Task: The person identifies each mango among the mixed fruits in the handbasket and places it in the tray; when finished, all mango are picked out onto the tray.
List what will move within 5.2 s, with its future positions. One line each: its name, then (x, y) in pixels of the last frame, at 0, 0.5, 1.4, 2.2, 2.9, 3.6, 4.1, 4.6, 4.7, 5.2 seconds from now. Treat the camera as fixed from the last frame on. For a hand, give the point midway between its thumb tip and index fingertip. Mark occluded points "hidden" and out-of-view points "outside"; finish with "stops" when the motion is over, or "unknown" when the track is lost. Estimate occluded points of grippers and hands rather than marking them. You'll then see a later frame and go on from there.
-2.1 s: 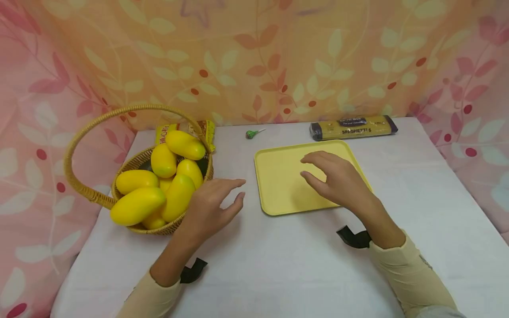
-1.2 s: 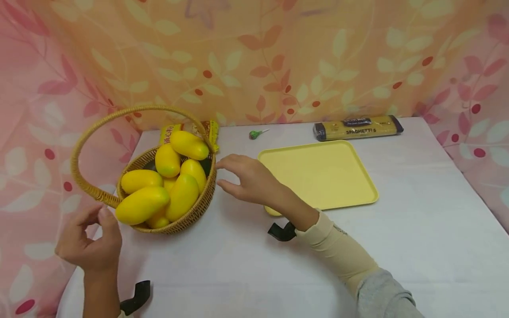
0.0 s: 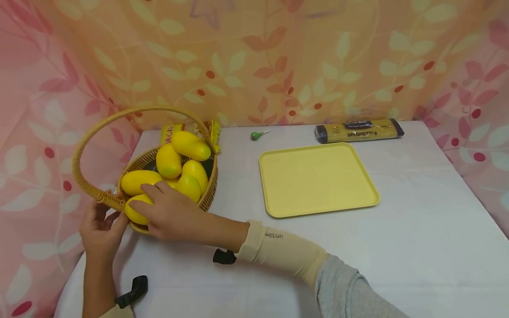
yellow mango: (143, 208) (142, 213) (200, 169) (255, 137) (269, 153) stops
yellow mango: (192, 146) (192, 146) (192, 146) (192, 146) (192, 146) (192, 146) (192, 146) (192, 146) (192, 146) (178, 142)
right hand: (135, 215) (129, 225) (206, 165) (259, 133) (272, 149) (275, 149) (269, 142) (186, 160) (178, 155) (180, 144)

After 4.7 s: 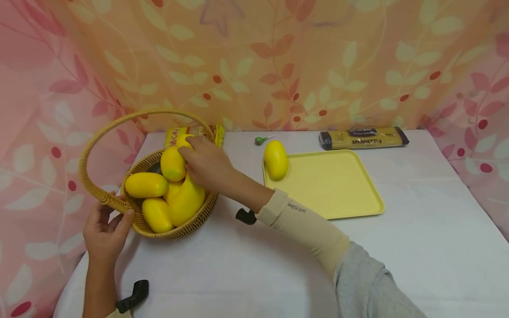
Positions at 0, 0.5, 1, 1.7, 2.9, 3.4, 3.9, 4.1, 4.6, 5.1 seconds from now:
yellow mango: (187, 143) (185, 145) (181, 145) (184, 150) (222, 157) (261, 146) (296, 137) (301, 145) (298, 157) (298, 157)
right hand: (183, 158) (185, 147) (178, 149) (186, 151) (225, 156) (264, 144) (298, 132) (302, 138) (300, 150) (302, 149)

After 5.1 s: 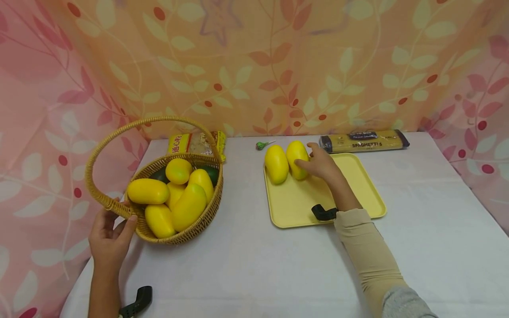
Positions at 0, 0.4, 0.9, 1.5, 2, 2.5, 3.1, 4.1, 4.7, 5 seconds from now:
yellow mango: (179, 171) (179, 171) (179, 171) (179, 171) (174, 170) (174, 170) (190, 164) (216, 177) (266, 160) (309, 145)
right hand: (302, 152) (299, 146) (248, 160) (171, 165) (165, 164) (167, 164) (185, 166) (214, 178) (266, 161) (308, 141)

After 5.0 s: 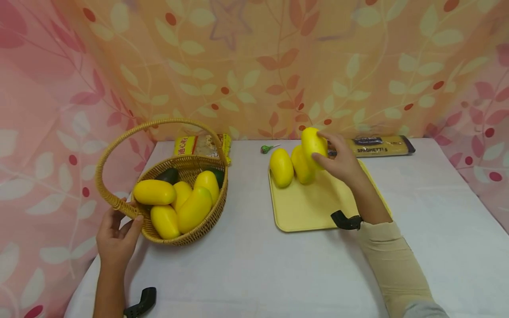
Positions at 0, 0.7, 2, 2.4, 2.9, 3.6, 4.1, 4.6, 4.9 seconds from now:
yellow mango: (315, 148) (326, 162) stops
yellow mango: (154, 193) (154, 193) (154, 193) (154, 193) (152, 191) (151, 191) (152, 192) (157, 186) (164, 176)
right hand: (314, 144) (326, 154) (300, 152) (226, 175) (148, 188) (147, 193) (148, 194) (150, 185) (160, 171)

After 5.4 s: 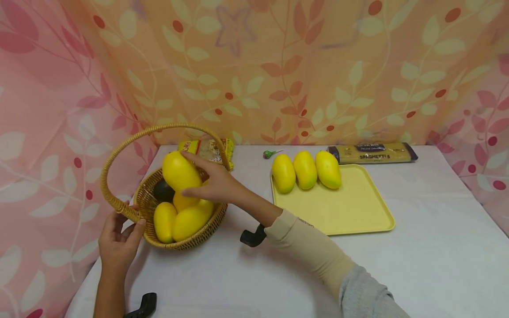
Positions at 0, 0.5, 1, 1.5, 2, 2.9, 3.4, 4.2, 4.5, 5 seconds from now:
yellow mango: (182, 176) (207, 178) (244, 177) (293, 167) (329, 162) (355, 167) stops
right hand: (179, 172) (204, 173) (244, 173) (294, 163) (332, 155) (357, 161) (354, 161) (355, 159) (326, 158) (231, 195)

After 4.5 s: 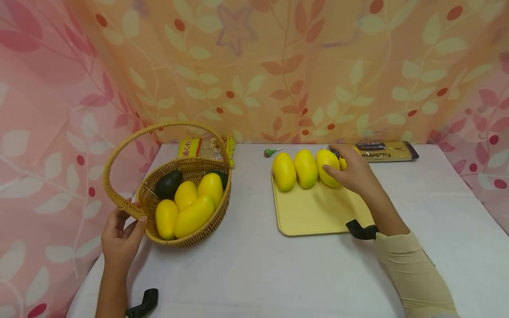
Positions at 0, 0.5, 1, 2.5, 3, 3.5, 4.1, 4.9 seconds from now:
yellow mango: (194, 216) (194, 216) (189, 223) (181, 212) (191, 197) (201, 193) (230, 194) (279, 200)
right hand: (326, 156) (232, 193) (182, 226) (178, 209) (187, 190) (200, 183) (231, 183) (281, 189)

